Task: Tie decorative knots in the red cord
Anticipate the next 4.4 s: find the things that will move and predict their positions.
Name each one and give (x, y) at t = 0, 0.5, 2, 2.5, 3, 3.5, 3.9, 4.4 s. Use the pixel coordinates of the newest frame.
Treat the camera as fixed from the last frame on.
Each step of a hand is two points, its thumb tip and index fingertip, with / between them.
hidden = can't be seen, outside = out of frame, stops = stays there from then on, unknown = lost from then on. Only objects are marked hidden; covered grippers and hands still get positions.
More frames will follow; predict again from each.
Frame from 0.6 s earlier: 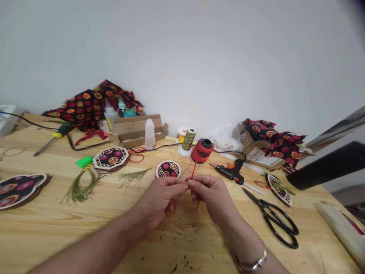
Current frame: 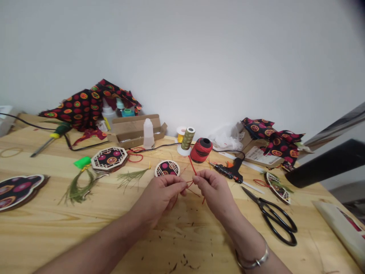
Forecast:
red cord: (190, 183) (193, 185) (190, 184) (189, 184) (188, 184) (185, 180) stops
left hand: (188, 181)/(188, 188) (193, 193)/(194, 199) (189, 185)/(191, 186) (189, 185)/(190, 187) (188, 183)/(187, 189) (186, 178)/(185, 182) (184, 177)/(184, 180) (185, 178)/(184, 179)
right hand: (193, 177)/(195, 184) (196, 175)/(195, 183) (189, 179)/(191, 185) (187, 180)/(190, 184) (188, 177)/(189, 185) (190, 177)/(195, 191) (184, 197)/(182, 201) (192, 181)/(188, 187)

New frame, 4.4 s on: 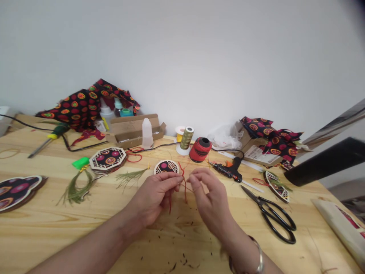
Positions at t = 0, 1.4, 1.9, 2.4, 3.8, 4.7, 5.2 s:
left hand: (184, 178)/(182, 178) (187, 180)/(185, 188) (188, 181)/(186, 189) (187, 182)/(185, 189) (186, 183)/(187, 173) (187, 184)/(189, 188) (187, 184)/(188, 189)

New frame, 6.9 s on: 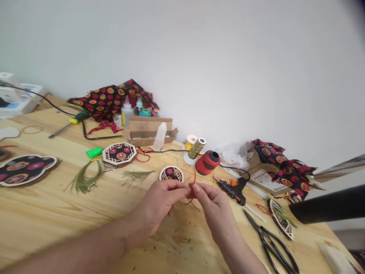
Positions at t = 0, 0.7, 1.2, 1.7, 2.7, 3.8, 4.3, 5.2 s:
red cord: (192, 189) (194, 192) (194, 194) (194, 194) (196, 196) (194, 195) (194, 195) (191, 190)
left hand: (193, 188)/(193, 193) (194, 191)/(194, 197) (194, 193)/(192, 200) (194, 191)/(193, 197) (194, 203)/(194, 212) (196, 195)/(198, 200) (195, 195)/(194, 200) (191, 187)/(189, 192)
right hand: (193, 185)/(189, 191) (199, 185)/(192, 194) (193, 191)/(194, 196) (198, 189)/(197, 196) (202, 188)/(202, 197) (194, 192)/(194, 198) (193, 192)/(193, 198) (196, 196)/(196, 202)

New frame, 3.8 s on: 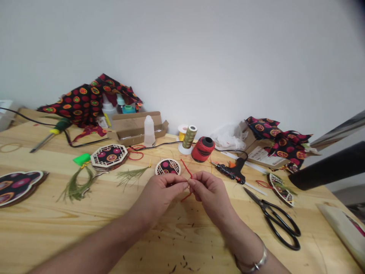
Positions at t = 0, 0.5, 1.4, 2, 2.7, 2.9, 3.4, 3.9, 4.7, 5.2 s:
red cord: (189, 183) (189, 184) (185, 179) (184, 180) (192, 185) (192, 185) (192, 184) (192, 184) (193, 189) (192, 185)
left hand: (191, 183)/(194, 187) (190, 183)/(190, 188) (185, 176)/(184, 181) (186, 176)/(184, 181) (192, 185)/(192, 190) (192, 185)/(193, 191) (191, 183)/(191, 188) (191, 184)/(190, 191) (193, 187)/(191, 193) (190, 184)/(189, 189)
right hand: (188, 180)/(190, 186) (187, 180)/(189, 186) (191, 183)/(191, 190) (184, 199)/(180, 200) (192, 177)/(193, 183) (192, 177)/(192, 184) (193, 175)/(192, 185) (190, 180)/(193, 188) (206, 168)/(205, 175) (206, 164)/(195, 175)

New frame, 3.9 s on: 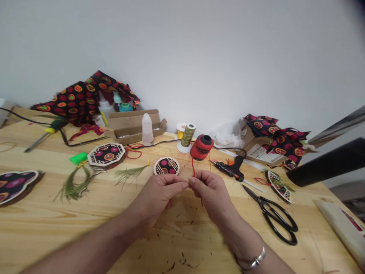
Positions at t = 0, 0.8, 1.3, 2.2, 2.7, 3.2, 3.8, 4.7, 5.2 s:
left hand: (190, 181)/(188, 189) (191, 185)/(190, 191) (189, 182)/(187, 187) (188, 179)/(186, 187) (187, 179)/(186, 183) (191, 190)/(192, 196) (181, 179)/(179, 184) (189, 182)/(192, 183) (189, 182)/(191, 186)
right hand: (189, 178)/(192, 185) (204, 166)/(204, 173) (205, 162)/(193, 172) (186, 177)/(188, 183) (195, 174)/(194, 181) (194, 174)/(193, 180) (190, 175)/(193, 183) (188, 178)/(190, 184) (187, 178)/(190, 183)

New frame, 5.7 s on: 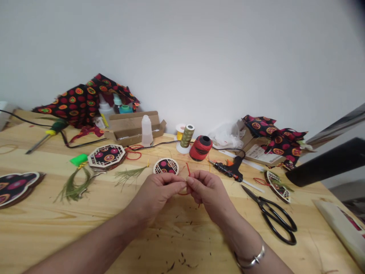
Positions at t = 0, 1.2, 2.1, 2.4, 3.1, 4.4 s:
red cord: (188, 182) (181, 178) (187, 178) (186, 177) (187, 179) (186, 182)
left hand: (187, 183)/(190, 189) (183, 175)/(181, 178) (187, 179)/(189, 182) (186, 178)/(187, 181) (187, 180)/(189, 185) (187, 181)/(189, 187)
right hand: (186, 176)/(188, 184) (179, 204)/(176, 206) (191, 171)/(185, 178) (192, 172)/(185, 172) (187, 177)/(181, 179) (186, 179)/(187, 183)

